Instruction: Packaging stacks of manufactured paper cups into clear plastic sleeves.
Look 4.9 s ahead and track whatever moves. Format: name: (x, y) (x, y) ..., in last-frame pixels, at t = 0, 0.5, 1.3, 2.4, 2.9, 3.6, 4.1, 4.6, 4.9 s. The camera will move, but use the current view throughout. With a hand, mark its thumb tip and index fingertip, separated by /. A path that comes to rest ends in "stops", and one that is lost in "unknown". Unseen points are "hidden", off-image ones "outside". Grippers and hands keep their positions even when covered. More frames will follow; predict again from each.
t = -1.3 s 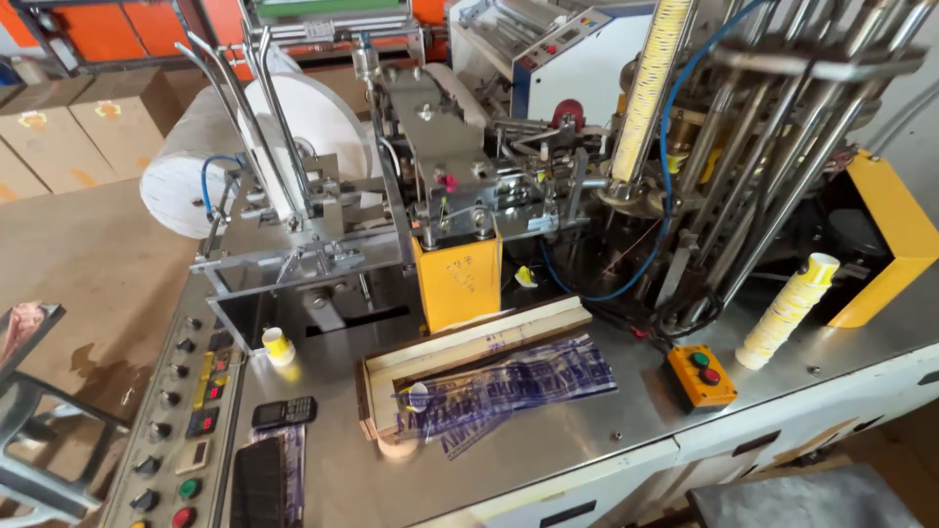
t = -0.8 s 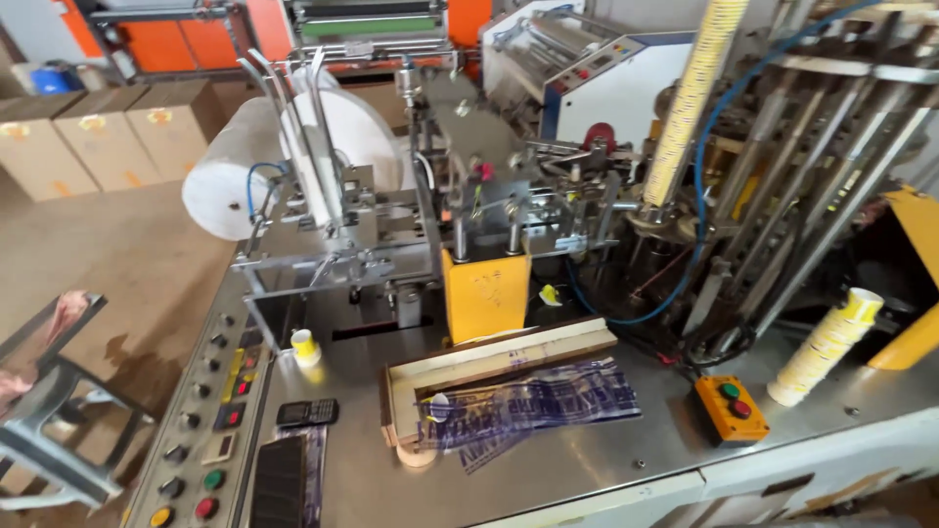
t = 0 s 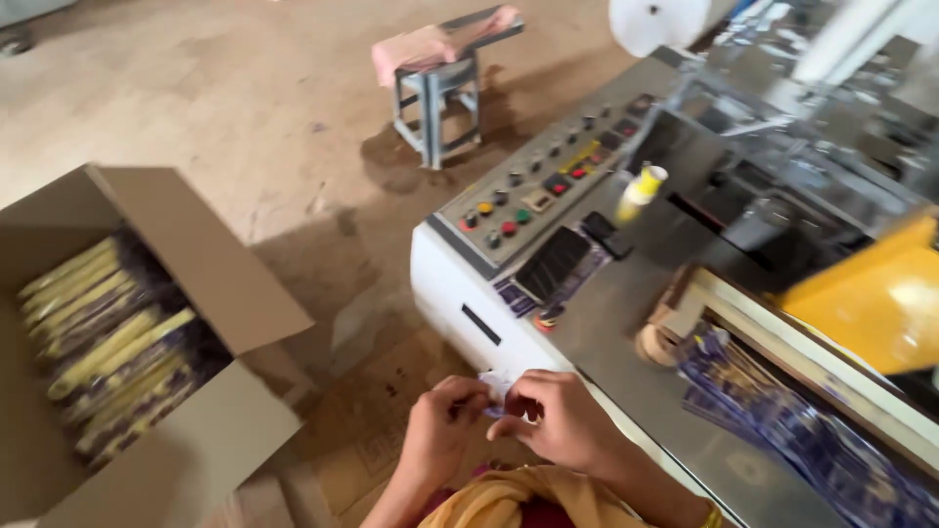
stack of yellow paper cups: hidden (430, 455) (134, 311) hidden hidden hidden hidden hidden hidden
clear plastic sleeve with purple print: (494, 393) (436, 433) (117, 318) hidden hidden hidden hidden hidden hidden
long stack of yellow paper cups: hidden hidden hidden hidden hidden (870, 374) (783, 351) (762, 346) (742, 326)
left hand: (479, 397)/(482, 392) (412, 398)/(391, 363) (330, 305)/(322, 290) outside unknown
right hand: (491, 420)/(510, 398) (480, 415)/(496, 417) (647, 441)/(633, 422) unknown

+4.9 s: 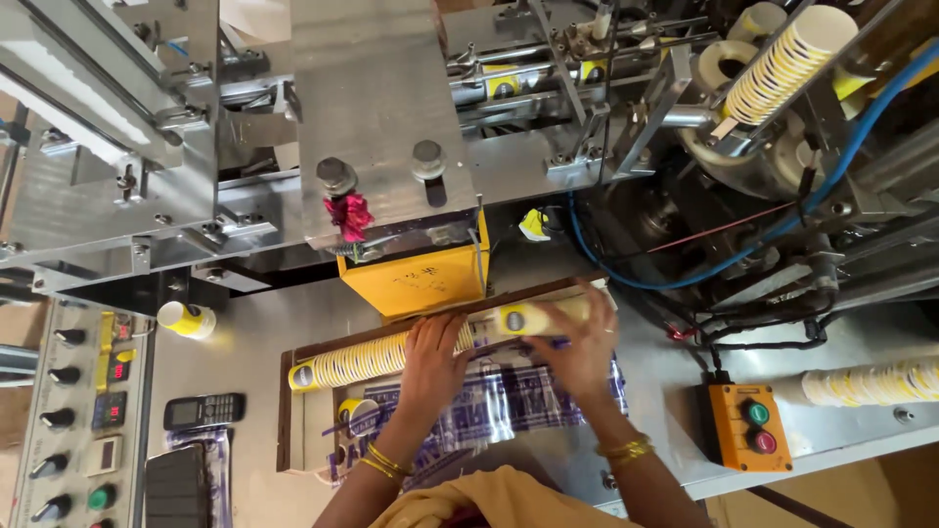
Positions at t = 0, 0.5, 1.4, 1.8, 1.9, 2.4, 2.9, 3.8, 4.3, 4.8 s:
short stack of yellow paper cups: (546, 317) (535, 364) (419, 407) (404, 411) (395, 397) (387, 401) stops
clear plastic sleeve with purple print: hidden hidden hidden hidden hidden (463, 422) (472, 448) (437, 488) (476, 477) (473, 431)
left hand: (470, 352)/(459, 313) (445, 434)/(443, 420) (357, 428)/(363, 394) (384, 426)/(379, 381) (373, 418)/(369, 377) (421, 421)/(419, 413) (416, 449)/(415, 426) outside outside/(358, 511) (238, 518)/(248, 518)
right hand: (526, 340)/(538, 306) (520, 385)/(531, 348) (417, 427)/(420, 386) (403, 427)/(404, 384) (409, 429)/(411, 378) (502, 447)/(494, 428) (507, 422)/(518, 416) (569, 399)/(573, 371) (569, 416)/(559, 389) (628, 346)/(617, 343)

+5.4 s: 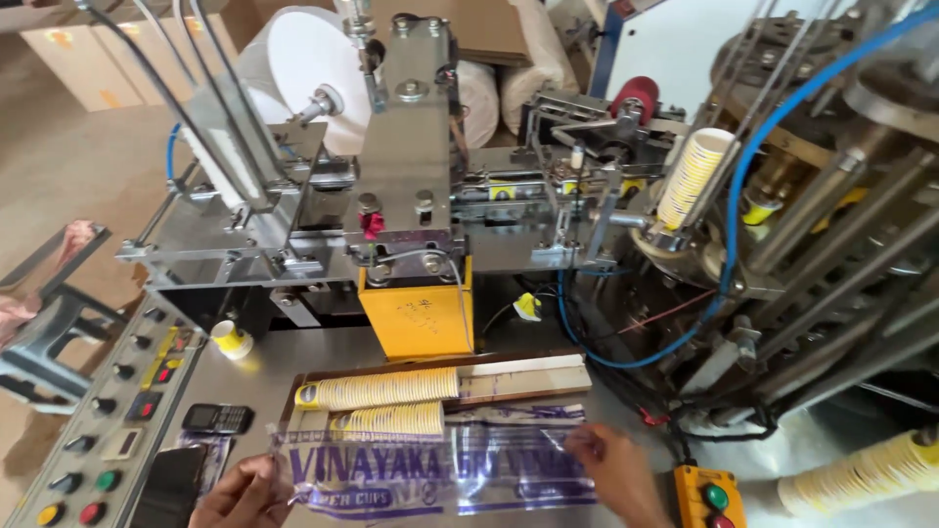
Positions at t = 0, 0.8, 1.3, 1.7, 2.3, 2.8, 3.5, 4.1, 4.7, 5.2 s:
long stack of yellow paper cups: (377, 389) (377, 389) (377, 389) (377, 389) (377, 389) (377, 389) (377, 389) (386, 388) (363, 386) outside
clear plastic sleeve with purple print: (433, 466) (428, 493) outside outside outside outside outside outside (515, 524) (546, 516)
left hand: (272, 474)/(282, 466) (396, 498)/(401, 468) outside outside outside outside outside (320, 412)/(326, 374) (309, 391)/(302, 362) (328, 429)/(354, 402)
right hand: (575, 430)/(584, 429) (417, 494)/(423, 477) outside outside outside outside outside (450, 407)/(461, 403) (446, 429)/(448, 435) (528, 495)/(523, 483)

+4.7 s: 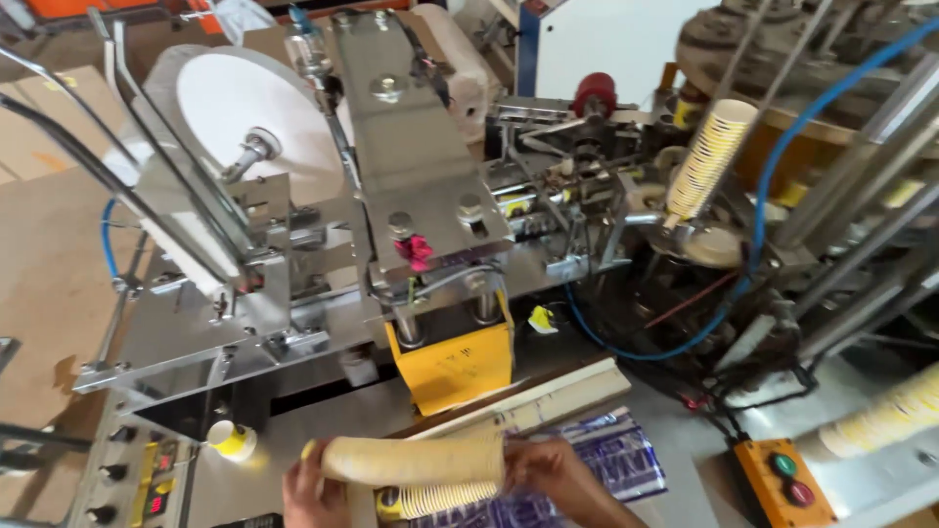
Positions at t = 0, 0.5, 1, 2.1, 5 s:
long stack of yellow paper cups: (411, 459) outside outside outside hidden
left hand: (336, 476)/(324, 446) (402, 525)/(415, 483) outside outside unknown
right hand: (511, 481)/(514, 486) outside/(630, 523) outside outside outside

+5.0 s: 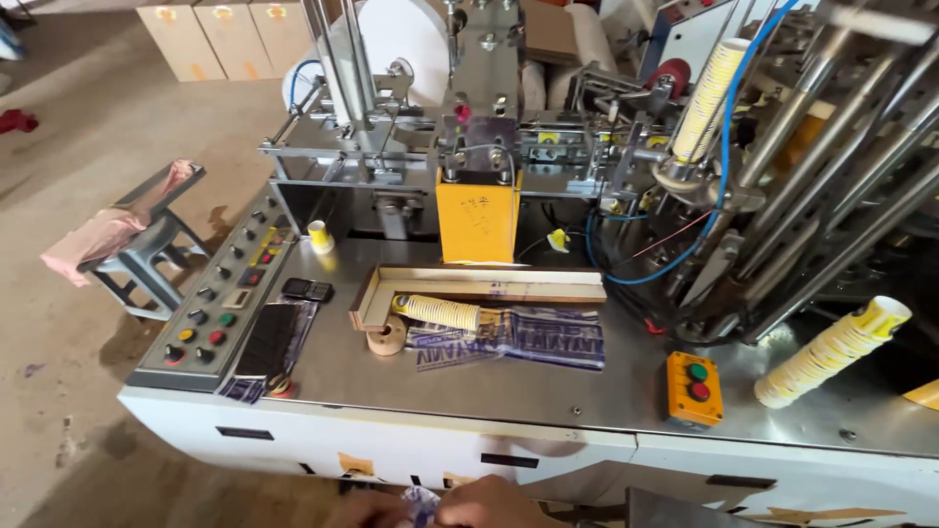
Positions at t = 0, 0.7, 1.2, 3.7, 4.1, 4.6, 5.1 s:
short stack of yellow paper cups: (436, 311) (436, 311) (436, 311) (436, 311) (436, 311) (388, 288) (387, 290)
clear plastic sleeve with purple print: (421, 507) outside hidden hidden hidden hidden hidden
stack of yellow paper cups: (709, 100) hidden hidden hidden (658, 105) (475, 301) (466, 301)
right hand: (439, 524)/(462, 524) (399, 481)/(391, 477) (483, 340)/(494, 323) unknown

